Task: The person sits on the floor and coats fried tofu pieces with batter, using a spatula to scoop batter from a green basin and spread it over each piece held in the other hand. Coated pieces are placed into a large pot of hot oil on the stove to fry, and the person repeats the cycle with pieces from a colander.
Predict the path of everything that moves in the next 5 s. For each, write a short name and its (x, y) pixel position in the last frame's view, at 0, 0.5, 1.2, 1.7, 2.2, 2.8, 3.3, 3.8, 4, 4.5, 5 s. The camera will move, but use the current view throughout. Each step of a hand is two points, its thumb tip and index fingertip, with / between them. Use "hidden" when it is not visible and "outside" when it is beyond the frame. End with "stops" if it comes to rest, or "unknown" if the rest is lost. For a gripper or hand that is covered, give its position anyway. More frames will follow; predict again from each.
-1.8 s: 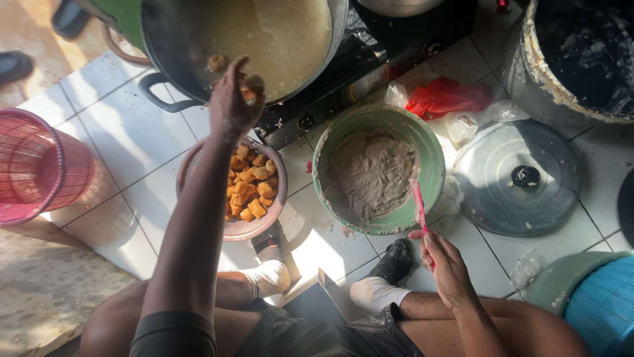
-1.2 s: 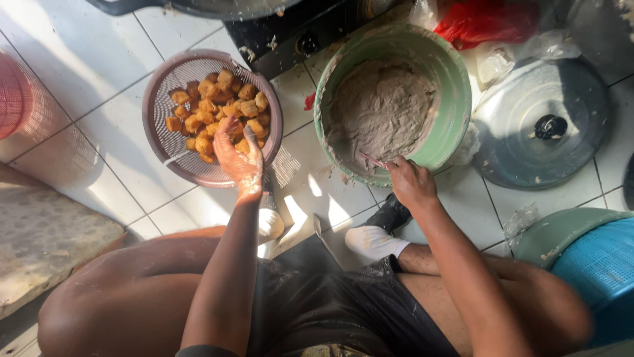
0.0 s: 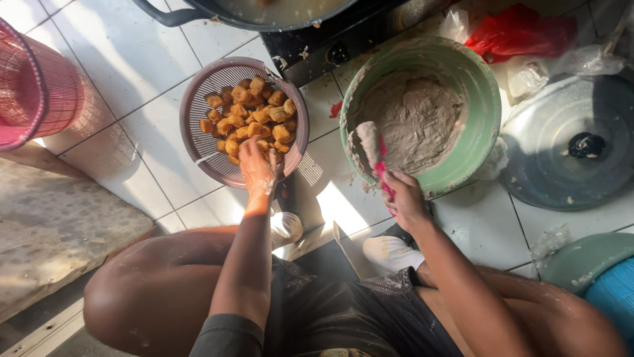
pink spatula: (381, 171) (469, 200) (510, 228) (505, 231) (493, 227) (505, 232) (509, 252) (484, 212) (486, 199) (489, 156) (386, 132)
fried tofu piece: hidden (287, 137) (451, 226) (417, 196) (460, 201) (457, 205) (437, 203) (413, 140) (353, 48) (335, 15) outside
left hand: (274, 145)/(256, 128) (296, 136)/(287, 120) (468, 257)/(461, 237) (443, 208)/(441, 208) (476, 238)/(481, 206) (485, 272)/(487, 200) (479, 246)/(478, 207) (452, 184)/(441, 132) (374, 80)/(372, 32) outside (266, 122)/(249, 112)
right hand: (385, 172)/(376, 173) (465, 214)/(458, 209) (483, 251)/(491, 234) (499, 252)/(489, 252) (493, 247)/(483, 238) (510, 262)/(501, 250) (524, 275)/(528, 260) (490, 243)/(472, 237) (492, 230)/(473, 224) (492, 182)/(472, 180) (400, 148)/(399, 137)

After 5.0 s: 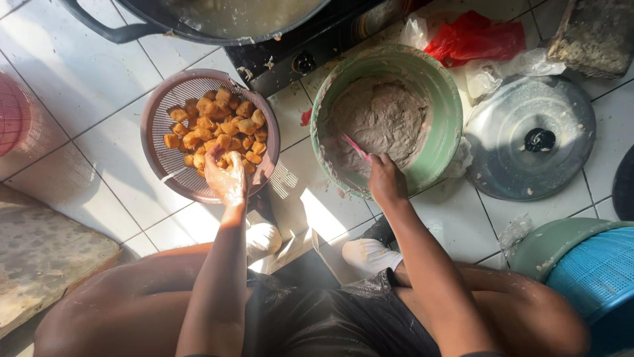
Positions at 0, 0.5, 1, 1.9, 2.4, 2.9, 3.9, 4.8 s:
pink spatula: (358, 150) (339, 156) (432, 193) (465, 224) (462, 231) (440, 223) (425, 231) (416, 167)
fried tofu piece: (274, 12) outside stops
fried tofu piece: hidden hidden (212, 159) (445, 262) (425, 235) (432, 265) (429, 298) hidden
left hand: (237, 149)/(218, 139) (245, 149)/(209, 131) (217, 145)/(204, 141) (434, 240)/(425, 220) (408, 214)/(403, 208) (417, 244)/(423, 196) (414, 258)/(400, 207) (235, 27)/outside
right hand: (373, 165)/(370, 154) (343, 169)/(341, 163) (431, 210)/(426, 211) (435, 243)/(442, 234) (454, 248)/(442, 249) (449, 245)/(436, 235) (435, 261)/(419, 254) (424, 188)/(412, 200)

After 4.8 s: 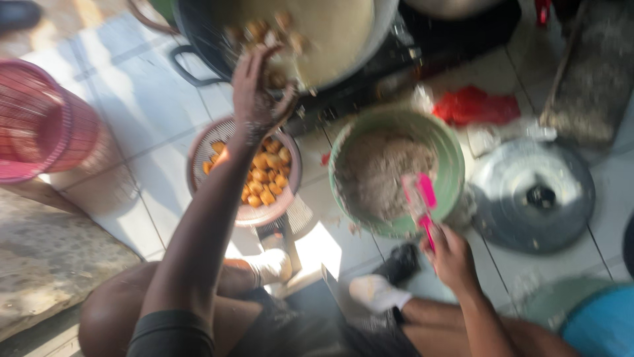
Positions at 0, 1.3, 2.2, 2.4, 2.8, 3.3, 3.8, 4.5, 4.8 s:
pink spatula: (425, 208) (372, 198) (458, 231) (452, 235) (445, 235) (454, 239) (428, 245) (432, 219) (426, 203)
fried tofu piece: hidden (242, 181) (419, 251) (404, 223) (428, 226) (424, 227) (418, 230) (306, 88) (262, 55)
left hand: (289, 88)/(276, 51) (256, 183)/(242, 166) (421, 253)/(422, 250) (400, 221)/(401, 221) (426, 241)/(427, 210) (424, 262)/(425, 201) (417, 245)/(408, 212) (316, 104)/(306, 69) (275, 61)/(264, 18)
right hand: (432, 227)/(421, 238) (380, 202)/(368, 205) (437, 251)/(440, 244) (450, 255)/(439, 256) (446, 263)/(438, 250) (458, 267)/(452, 254) (429, 272)/(416, 264) (437, 241)/(425, 237) (431, 221)/(420, 221)

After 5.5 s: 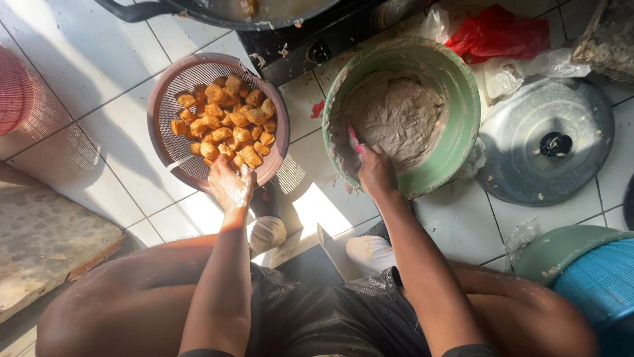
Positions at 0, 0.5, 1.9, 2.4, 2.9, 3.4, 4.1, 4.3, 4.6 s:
pink spatula: (356, 144) (352, 155) (433, 195) (383, 179) (402, 190) (438, 207) (479, 218) (475, 215) (447, 219)
fried tofu piece: hidden (224, 160) (397, 227) (303, 179) (347, 175) (396, 183) (431, 212) (427, 207) (418, 209)
left hand: (247, 160)/(218, 145) (232, 153)/(217, 149) (404, 228)/(400, 211) (300, 173)/(301, 172) (346, 174)/(338, 174) (401, 193)/(394, 181) (425, 248)/(430, 186) (422, 236)/(420, 184) (419, 227)/(420, 191)
right hand: (365, 154)/(361, 147) (356, 161)/(347, 161) (421, 221)/(424, 208) (401, 189)/(394, 183) (409, 202)/(401, 202) (446, 229)/(432, 228) (482, 239)/(484, 226) (479, 244)/(476, 228) (461, 255)/(450, 241)

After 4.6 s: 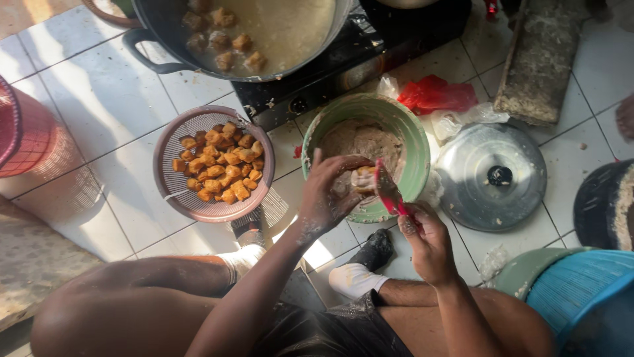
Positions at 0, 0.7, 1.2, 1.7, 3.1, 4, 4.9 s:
pink spatula: (390, 193) (386, 174) (360, 172) (328, 187) (385, 188) (407, 187) (394, 190)
fried tofu piece: (364, 179) (303, 108) hidden hidden hidden hidden hidden
fried tofu piece: hidden hidden hidden hidden (362, 204) (370, 210) (347, 181)
left hand: (367, 195)/(362, 164) (314, 124)/(299, 96) (238, 79)/(217, 54) (217, 170)/(199, 155) (354, 211)/(358, 200) (363, 216)/(361, 201) (343, 175)/(344, 185)
right hand: (403, 220)/(396, 212) (400, 198)/(392, 198) (371, 188)/(369, 178) (339, 195)/(337, 194) (371, 207)/(372, 205) (381, 207)/(382, 204) (388, 207)/(372, 209)

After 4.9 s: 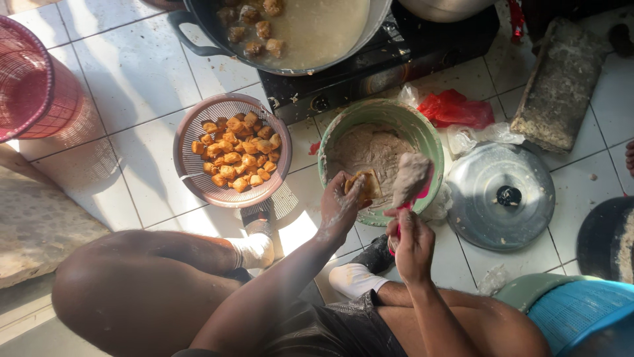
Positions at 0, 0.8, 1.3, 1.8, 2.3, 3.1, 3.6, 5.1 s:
pink spatula: (410, 198) (411, 201) (416, 185) (359, 199) (380, 184) (379, 192) (389, 186) (368, 166)
fried tofu piece: (365, 184) (376, 179) (362, 176) (318, 164) (328, 160) (343, 174) (321, 158) hidden
left hand: (362, 179)/(361, 188) (348, 181)/(367, 172) (335, 184)/(353, 171) (300, 175)/(315, 172) (307, 170)/(323, 164) (348, 194)/(346, 167) (337, 173)/(323, 146) (252, 172)/(237, 161)
right hand: (402, 214)/(386, 214) (418, 216)/(412, 214) (424, 202)/(420, 199) (372, 207)/(371, 203) (390, 202)/(377, 203) (392, 218)/(380, 213) (398, 209)/(392, 200) (372, 176)/(376, 174)

